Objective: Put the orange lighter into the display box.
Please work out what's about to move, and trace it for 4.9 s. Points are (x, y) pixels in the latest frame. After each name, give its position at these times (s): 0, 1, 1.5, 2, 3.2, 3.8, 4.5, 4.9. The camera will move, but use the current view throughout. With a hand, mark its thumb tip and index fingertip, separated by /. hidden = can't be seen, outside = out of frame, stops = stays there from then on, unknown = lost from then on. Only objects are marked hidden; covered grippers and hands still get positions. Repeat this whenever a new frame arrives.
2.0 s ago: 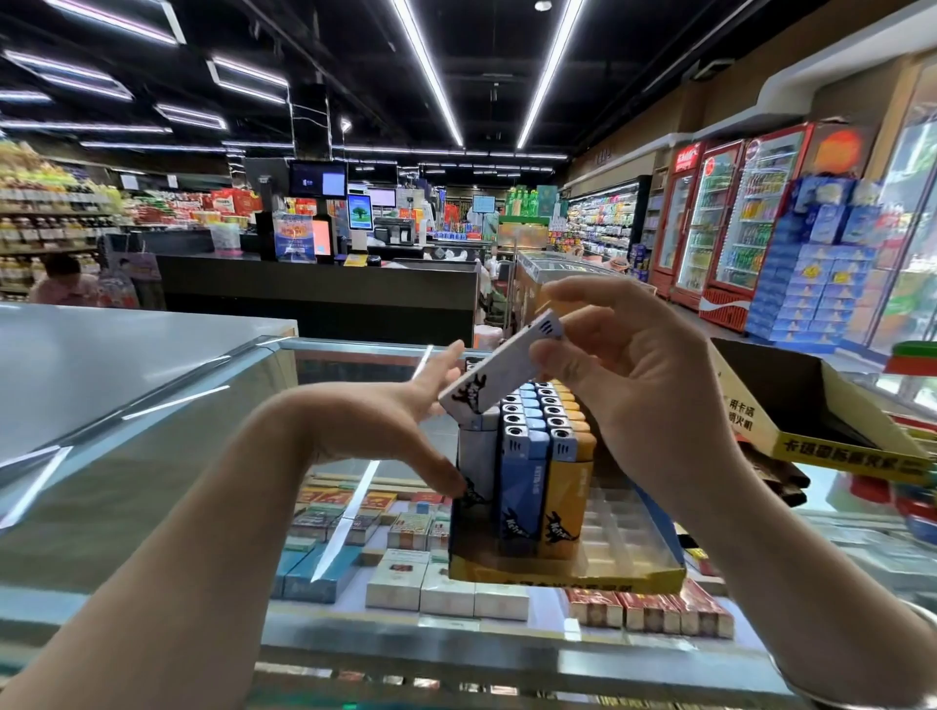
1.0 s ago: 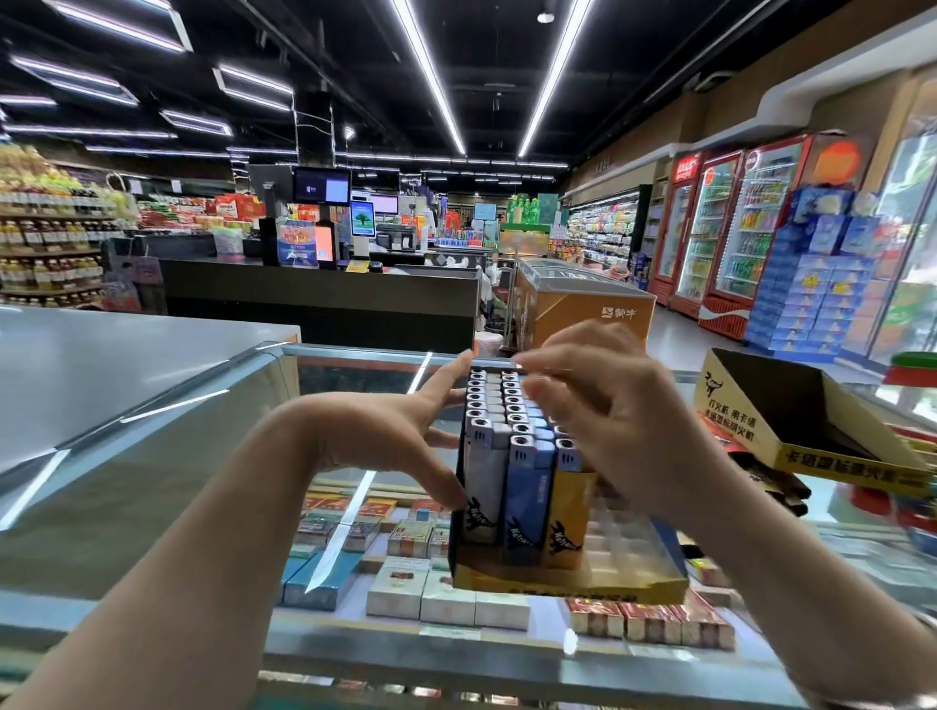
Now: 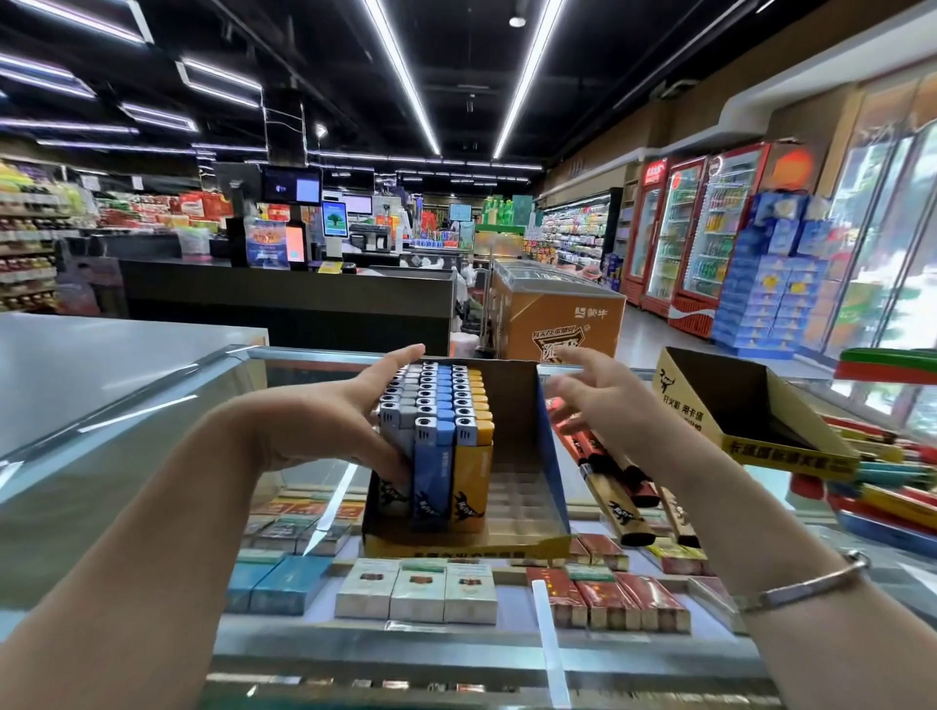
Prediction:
orange lighter: hidden hidden hidden (566, 405) hidden (499, 413) stops
orange lighter: hidden hidden (633, 469) (601, 350) (567, 393) (565, 393) (566, 373) (562, 370)
gold lighter: hidden hidden hidden (615, 367) (584, 371) (584, 386) (590, 366) (579, 349)
left hand: (398, 489)/(437, 343) (408, 482)/(449, 365) (416, 454)/(447, 364) (494, 327)/(488, 318) (531, 381)/(520, 367) (521, 377)/(516, 371) (506, 363)/(512, 343) (539, 340)/(560, 307)
right hand: (547, 379)/(548, 349) (549, 462)/(568, 413) (571, 438)/(581, 412) (573, 346)/(577, 335) (545, 405)/(550, 377) (542, 403)/(546, 373) (553, 379)/(551, 350) (539, 376)/(536, 345)

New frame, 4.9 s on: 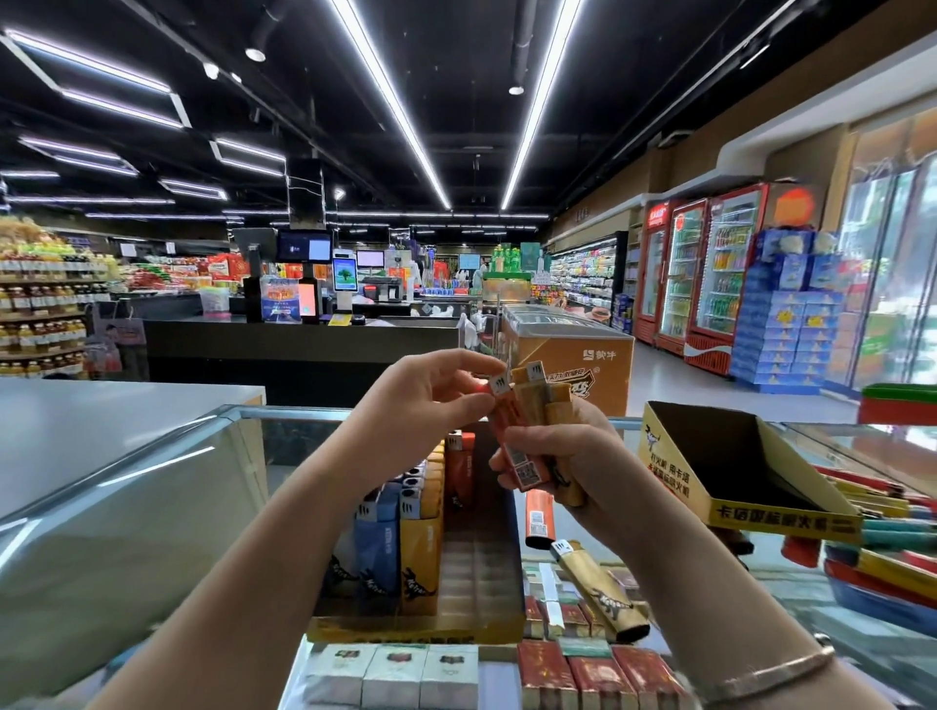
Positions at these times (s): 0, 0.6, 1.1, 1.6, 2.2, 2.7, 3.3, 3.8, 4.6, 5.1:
orange lighter: (518, 432) (477, 447) (473, 471) (470, 463) (459, 464) (466, 469) (467, 472) (467, 472) (477, 425) (483, 392)
gold lighter: (536, 410) (507, 427) (512, 440) (538, 436) (536, 440) (534, 435) stops
gold lighter: (565, 444) (535, 457) (537, 462) (555, 462) (555, 460) (557, 457) (566, 450) stops
left hand: (495, 402)/(513, 369) (489, 407)/(487, 391) (491, 436)/(520, 399) (493, 457)/(516, 452) (477, 442)/(477, 427) (465, 427)/(479, 436) (435, 386)/(452, 384) (476, 415)/(483, 405) (485, 452)/(485, 436) (483, 362)/(483, 344)
right hand: (494, 439)/(495, 406) (472, 461)/(478, 433) (480, 459)/(483, 439) (509, 442)/(510, 432) (504, 442)/(510, 428) (509, 445)/(507, 430) (523, 413)/(518, 413) stops

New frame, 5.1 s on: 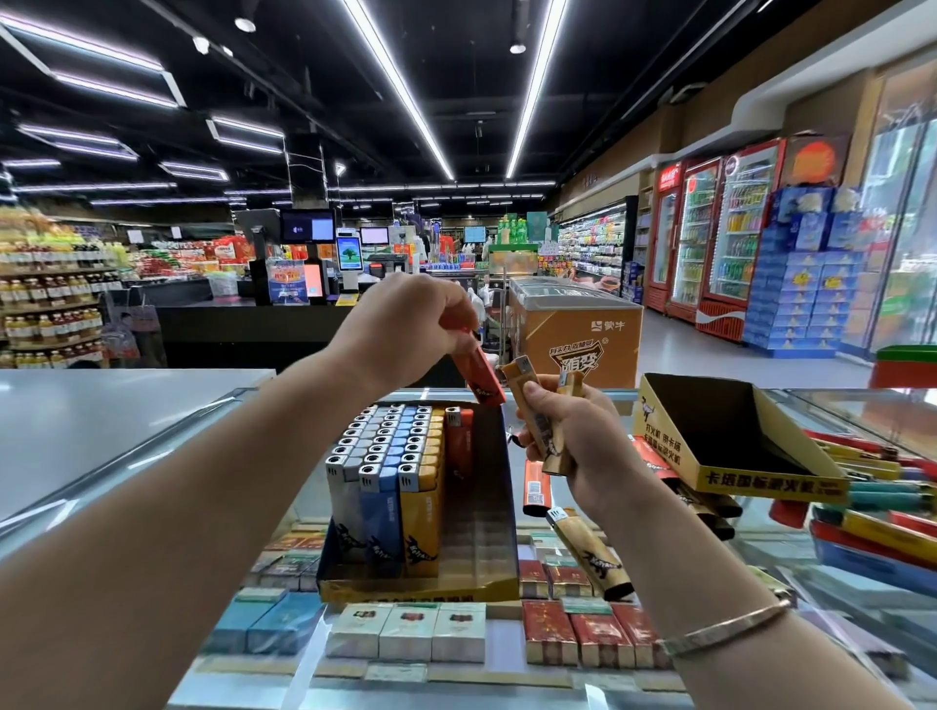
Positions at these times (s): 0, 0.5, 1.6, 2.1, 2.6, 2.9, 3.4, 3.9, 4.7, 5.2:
orange lighter: (477, 372) (470, 386) hidden (465, 442) stops
gold lighter: (529, 405) (529, 405) (524, 410) (503, 416) (490, 403) (469, 425) (485, 442) stops
gold lighter: (564, 423) (563, 424) (564, 423) (552, 429) (570, 437) (567, 436) (567, 436) (568, 434) (528, 421) (485, 387)
left hand: (477, 342)/(477, 325) (476, 369)/(481, 358) (490, 401)/(522, 357) (478, 403)/(489, 383) (487, 366)/(486, 356) (481, 392)/(485, 384) (502, 405)/(497, 397) (488, 396)/(490, 394) (516, 417)/(533, 398) (459, 360)/(468, 360)
right hand: (523, 389)/(517, 390) (523, 386)/(516, 388) (513, 392)/(503, 393) (498, 404)/(477, 417) (527, 403)/(512, 414) (527, 402)/(512, 412) (525, 402)/(513, 411) (530, 400)/(515, 409) (488, 460)/(491, 406) (504, 437)/(503, 399)

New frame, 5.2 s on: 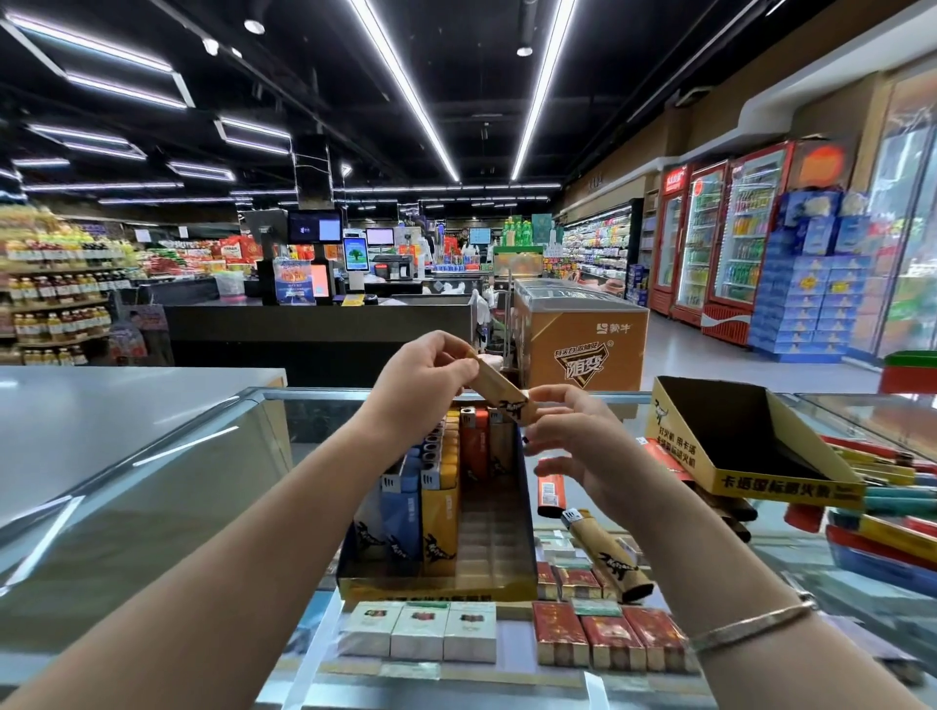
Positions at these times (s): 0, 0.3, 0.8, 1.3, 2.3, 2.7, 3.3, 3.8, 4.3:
gold lighter: (496, 388) (495, 429) (501, 442) (501, 448) stops
gold lighter: (606, 553) (606, 553) (606, 553) (606, 553) (581, 494) hidden hidden hidden hidden
left hand: (474, 361)/(484, 360) (501, 385)/(508, 382) (505, 406)/(513, 398) (507, 394)/(515, 408) (466, 401)/(474, 403) (477, 411)/(477, 408) (443, 428)/(443, 411) stops
right hand: (519, 438)/(517, 400) (511, 465)/(498, 408) (512, 464)/(499, 407) (513, 465)/(499, 408) (545, 438)/(546, 444) (537, 475)/(541, 453) (532, 433)/(543, 433) (506, 441)/(518, 444) (533, 418)/(566, 415)

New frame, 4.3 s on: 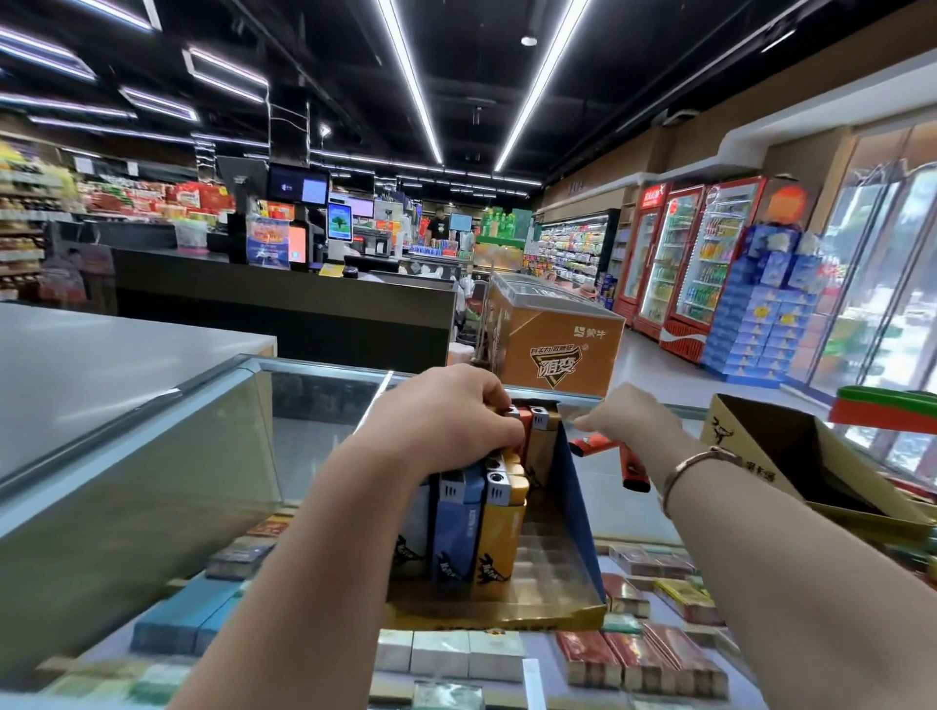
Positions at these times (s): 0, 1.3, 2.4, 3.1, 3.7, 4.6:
orange lighter: hidden (634, 444) (546, 476) (554, 478) (554, 478) hidden
orange lighter: hidden (660, 462) (620, 456) (601, 422) (594, 429) (549, 480)
orange lighter: hidden (672, 455) (630, 453) (595, 414) (647, 451) (631, 453)
gold lighter: hidden (699, 460) (649, 458) (619, 419) (674, 454) (653, 454)
left hand: (524, 427)/(520, 412) (625, 416)/(609, 386) (549, 423)/(570, 429) (609, 419)/(587, 380) (554, 376)/(566, 385) (575, 445)/(570, 431)
right hand: (575, 424)/(608, 424) (617, 463)/(582, 416) (570, 423)/(581, 398) (540, 450)/(556, 403) (597, 434)/(604, 414) (579, 423)/(594, 409)

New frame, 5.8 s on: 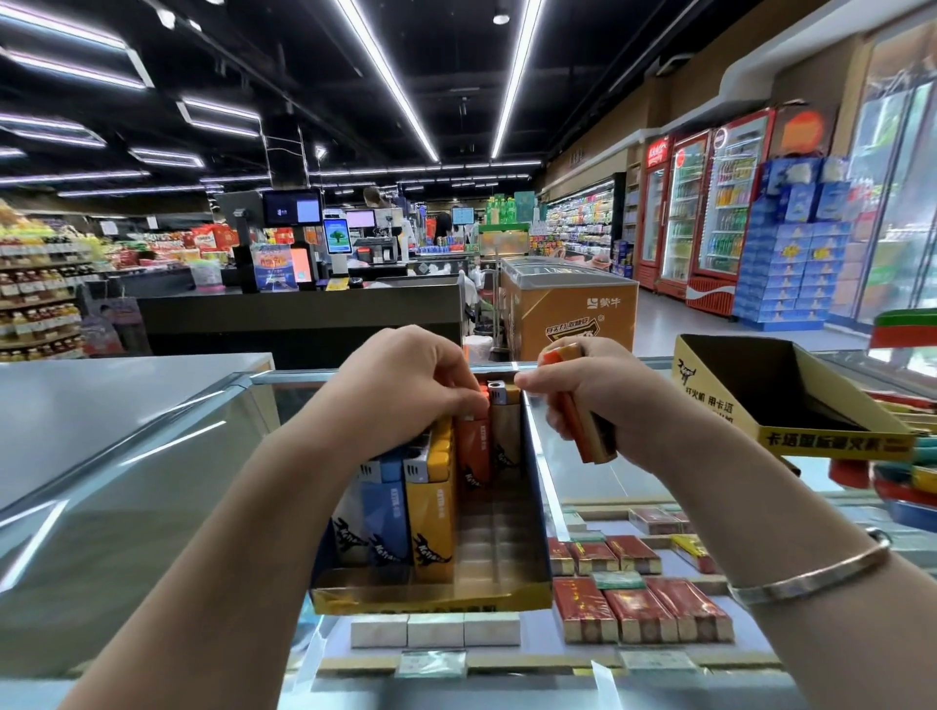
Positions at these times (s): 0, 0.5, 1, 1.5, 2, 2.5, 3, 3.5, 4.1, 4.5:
orange lighter: (570, 405) (548, 407) (492, 375) (475, 445) (473, 452) stops
gold lighter: (590, 403) (581, 405) (587, 390) (585, 405) (580, 409) (554, 414) (495, 375) (499, 386) (507, 426) (507, 434)
left hand: (498, 403)/(487, 406) (520, 369)/(537, 327) (479, 335)/(484, 316) (501, 423)/(518, 414) (492, 409)/(514, 411) (526, 397)/(548, 356) (482, 347)/(491, 330) (499, 361)/(512, 347) (515, 381)/(520, 380) (512, 380)/(528, 389)
right hand: (510, 386)/(526, 376) (532, 429)/(494, 360) (548, 398)/(532, 359) (543, 407)/(521, 372) (528, 403)/(520, 378) (489, 439)/(476, 364) (543, 398)/(521, 366) (529, 415)/(499, 387) (517, 411)/(496, 391) (511, 410)/(496, 388)

